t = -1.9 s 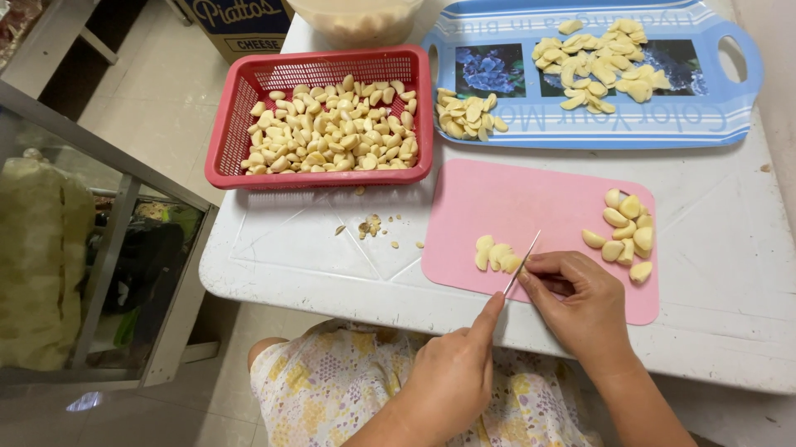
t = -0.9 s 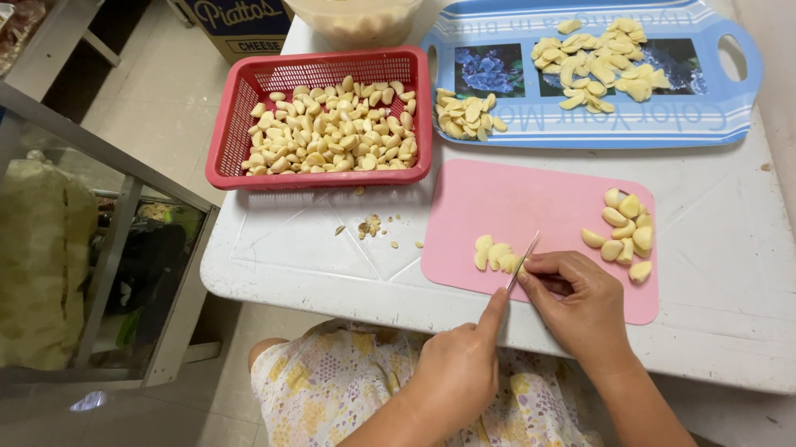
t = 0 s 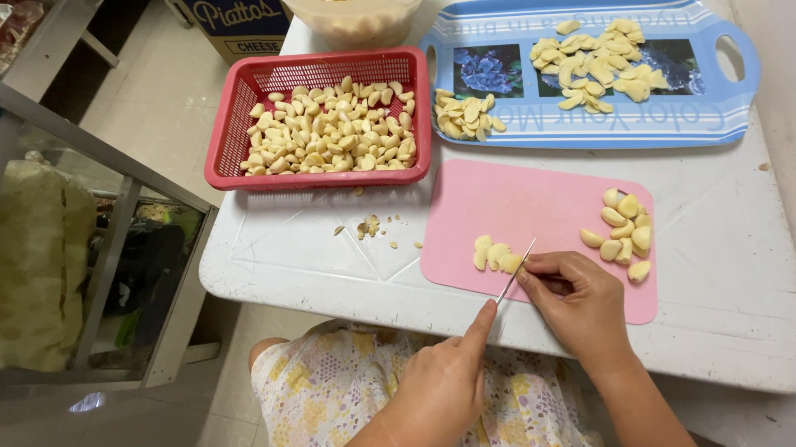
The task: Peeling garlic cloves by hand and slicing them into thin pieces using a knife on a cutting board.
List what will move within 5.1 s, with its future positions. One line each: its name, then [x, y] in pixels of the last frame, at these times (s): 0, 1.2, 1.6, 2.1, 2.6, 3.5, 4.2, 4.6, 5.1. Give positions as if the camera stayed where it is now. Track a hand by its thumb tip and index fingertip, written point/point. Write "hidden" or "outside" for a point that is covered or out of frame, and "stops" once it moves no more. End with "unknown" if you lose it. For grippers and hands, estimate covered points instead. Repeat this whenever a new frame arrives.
left hand: [476, 368]/[489, 304] [484, 357]/[496, 296] [487, 355]/[497, 291] [481, 353]/[493, 291] [480, 365]/[492, 303] [486, 358]/[498, 296] [483, 355]/[496, 292] [481, 365]/[492, 302] [486, 358]/[498, 295]

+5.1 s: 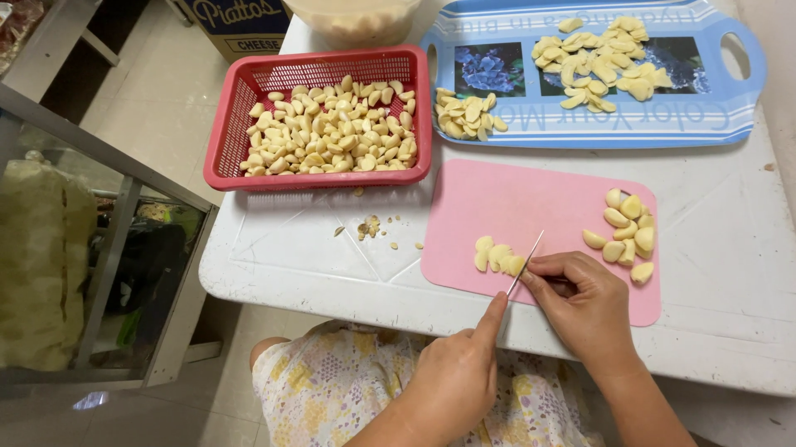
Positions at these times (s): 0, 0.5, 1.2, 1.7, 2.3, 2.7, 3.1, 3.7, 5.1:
small paring knife: [517, 276] [514, 283] [514, 284] [509, 289] [507, 295] [511, 290] [516, 281] [523, 269] [511, 291]
left hand: [487, 360]/[499, 297] [485, 364]/[497, 302] [479, 366]/[496, 298] [479, 372]/[490, 307] [479, 381]/[489, 314] [481, 372]/[494, 310] [487, 362]/[500, 300] [500, 346]/[507, 284] [484, 376]/[494, 311]

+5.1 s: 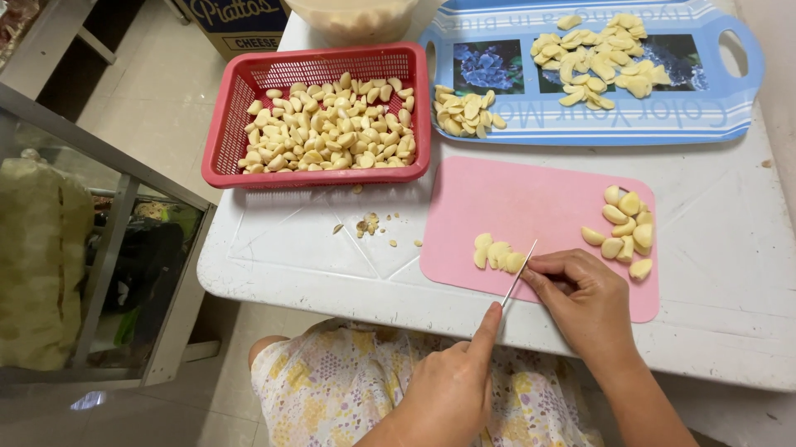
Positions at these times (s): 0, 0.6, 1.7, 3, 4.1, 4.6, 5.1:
small paring knife: [511, 287] [518, 276] [515, 282] [516, 281] [518, 280] [521, 274] [527, 263]
left hand: [484, 372]/[494, 307] [491, 359]/[501, 295] [488, 373]/[496, 303] [485, 364]/[497, 300] [489, 362]/[501, 300] [497, 355]/[505, 291] [499, 353]/[511, 280]

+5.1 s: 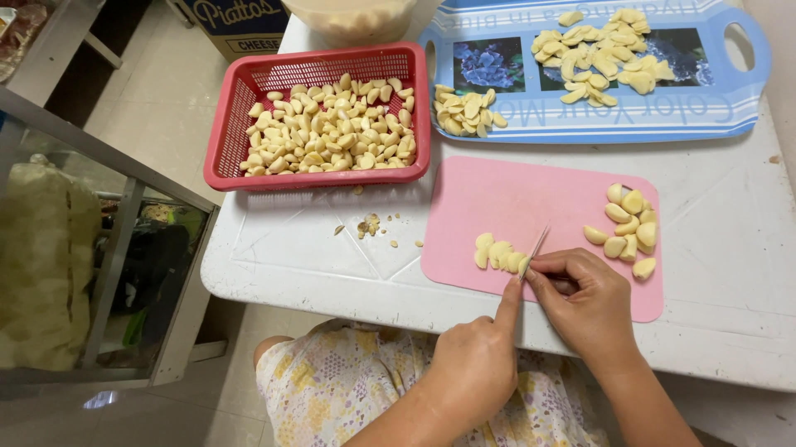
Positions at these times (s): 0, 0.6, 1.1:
small paring knife: [526, 263] [514, 278] [502, 285]
peeled garlic clove: [526, 266] [525, 277] [483, 131]
left hand: [499, 353]/[511, 280] [483, 345]/[495, 286] [473, 333]/[487, 289]
right hand: [531, 273]/[532, 268] [526, 282]/[527, 277] [485, 141]/[486, 133]

